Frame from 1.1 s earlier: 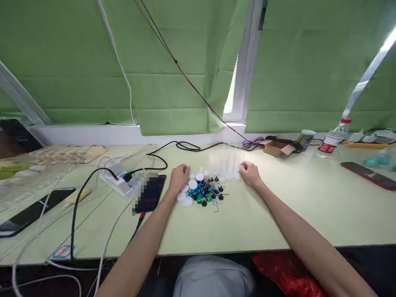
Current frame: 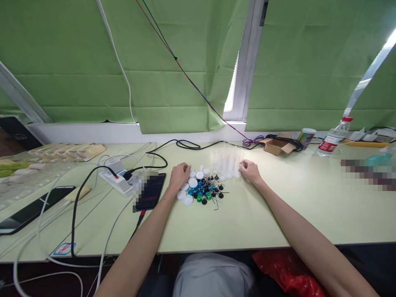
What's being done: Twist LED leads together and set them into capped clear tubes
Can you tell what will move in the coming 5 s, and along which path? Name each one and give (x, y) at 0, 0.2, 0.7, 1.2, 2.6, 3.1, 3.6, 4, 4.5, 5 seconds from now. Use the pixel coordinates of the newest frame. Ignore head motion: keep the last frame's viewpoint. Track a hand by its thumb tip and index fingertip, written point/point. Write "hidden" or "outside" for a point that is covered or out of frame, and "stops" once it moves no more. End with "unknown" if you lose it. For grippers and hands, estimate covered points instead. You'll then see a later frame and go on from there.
left hand: (190, 167)/(191, 170) (190, 167)/(191, 170) (191, 166)/(191, 170) (191, 166)/(191, 170) (193, 163)/(189, 159) (203, 165)/(193, 155) (221, 208)/(218, 167) (221, 207)/(217, 168) (224, 197)/(218, 167) (223, 187)/(218, 168)
right hand: (241, 166)/(239, 167) (241, 166)/(239, 167) (242, 166)/(239, 167) (242, 166)/(239, 167) (243, 161)/(241, 162) (242, 161)/(240, 161) (245, 160)/(244, 167) (245, 161)/(244, 167) (247, 158)/(245, 160) (256, 154)/(257, 150)

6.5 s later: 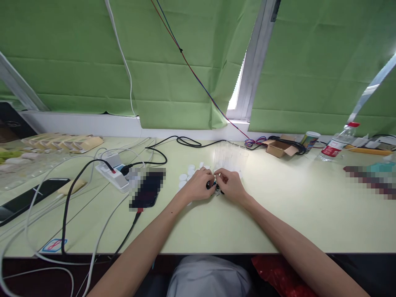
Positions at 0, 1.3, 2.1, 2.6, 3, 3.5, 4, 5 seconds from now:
small black LED cap: (209, 185) (209, 184) (208, 179) (206, 175) (205, 176) (206, 172) (204, 169) (198, 163)
left hand: (215, 186)/(211, 191) (214, 183)/(212, 189) (213, 175)/(214, 180) (211, 171)/(212, 175) (213, 173)/(213, 176) (210, 171)/(211, 173) (204, 161)/(202, 164) (200, 156)/(200, 165)
right hand: (219, 178)/(215, 179) (218, 177)/(214, 177) (217, 174)/(212, 175) (216, 175)/(211, 174) (215, 177)/(211, 176) (214, 175)/(211, 173) (210, 179)/(209, 180) (209, 182)/(204, 178)

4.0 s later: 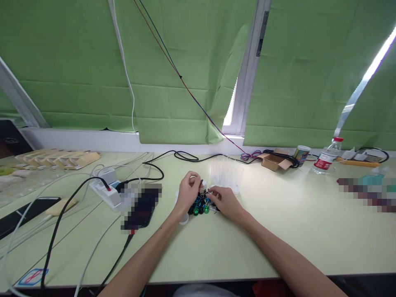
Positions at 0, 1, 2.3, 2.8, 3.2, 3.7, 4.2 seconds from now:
left hand: (202, 177)/(200, 180) (198, 172)/(198, 181) (206, 178)/(202, 184) (202, 174)/(202, 182) (201, 174)/(201, 181) (202, 177)/(199, 181) (206, 188)/(204, 192)
right hand: (209, 195)/(207, 196) (207, 199)/(202, 194) (203, 205)/(198, 198) (206, 198)/(201, 194) (210, 195)/(202, 192) (205, 201)/(202, 197) (205, 207)/(204, 205)

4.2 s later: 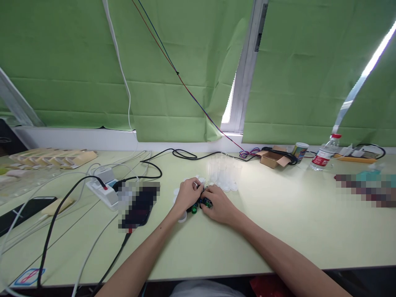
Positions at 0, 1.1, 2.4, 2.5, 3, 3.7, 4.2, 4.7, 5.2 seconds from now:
blue metallic LED cap: hidden hidden (210, 183) (210, 183) (198, 173) (202, 175) stops
left hand: (204, 186)/(202, 190) (203, 184)/(203, 190) (209, 185)/(212, 186) (208, 184)/(211, 184) (199, 174)/(200, 173) (203, 178)/(203, 176) (204, 178)/(204, 178) stops
right hand: (203, 205)/(202, 202) (205, 199)/(204, 200) (215, 180)/(213, 184) (216, 179)/(213, 183) (215, 181)/(214, 183) (217, 196)/(209, 195) (215, 200)/(207, 196) (212, 198)/(206, 197) (213, 198)/(210, 200)

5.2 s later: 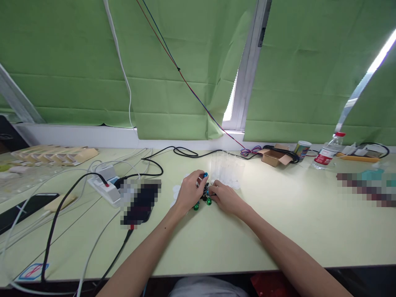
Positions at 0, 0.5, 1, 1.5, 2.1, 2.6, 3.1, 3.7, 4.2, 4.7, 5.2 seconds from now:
left hand: (207, 178)/(207, 177) (207, 178)/(207, 177) (207, 178)/(207, 178) (206, 177)/(206, 177) (206, 176)/(205, 176) (206, 175)/(204, 178) (208, 178)/(207, 179) (207, 181)/(210, 178) (207, 181)/(211, 179) (207, 183)/(214, 180) (205, 184)/(214, 181)
right hand: (215, 195)/(212, 197) (216, 196)/(212, 197) (210, 191)/(206, 190) (209, 193)/(205, 192) (210, 183)/(208, 185) (220, 175)/(220, 179) (216, 178)/(215, 177) (212, 180)/(214, 178) stops

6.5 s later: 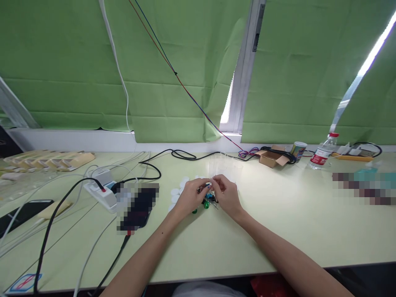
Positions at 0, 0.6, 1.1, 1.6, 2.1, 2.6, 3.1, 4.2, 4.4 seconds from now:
blue metallic LED cap: (207, 185) (208, 183) (201, 178) (203, 180) (203, 180) (202, 180) (198, 177) stops
LED with thin wire leads: (210, 182) (210, 180) (199, 171) (201, 172) (203, 174) (201, 173) (197, 170) stops
left hand: (209, 187)/(215, 183) (209, 184)/(211, 188) (204, 178)/(204, 181) (207, 180)/(206, 184) (207, 183)/(207, 188) (206, 181)/(206, 187) (201, 177)/(201, 183) stops
right hand: (213, 181)/(212, 184) (212, 182)/(212, 179) (204, 195)/(208, 201) (207, 203)/(207, 203) (207, 202)/(206, 201) (206, 203)/(204, 198) (207, 201)/(204, 196) (205, 202)/(203, 207) (206, 202)/(203, 207)

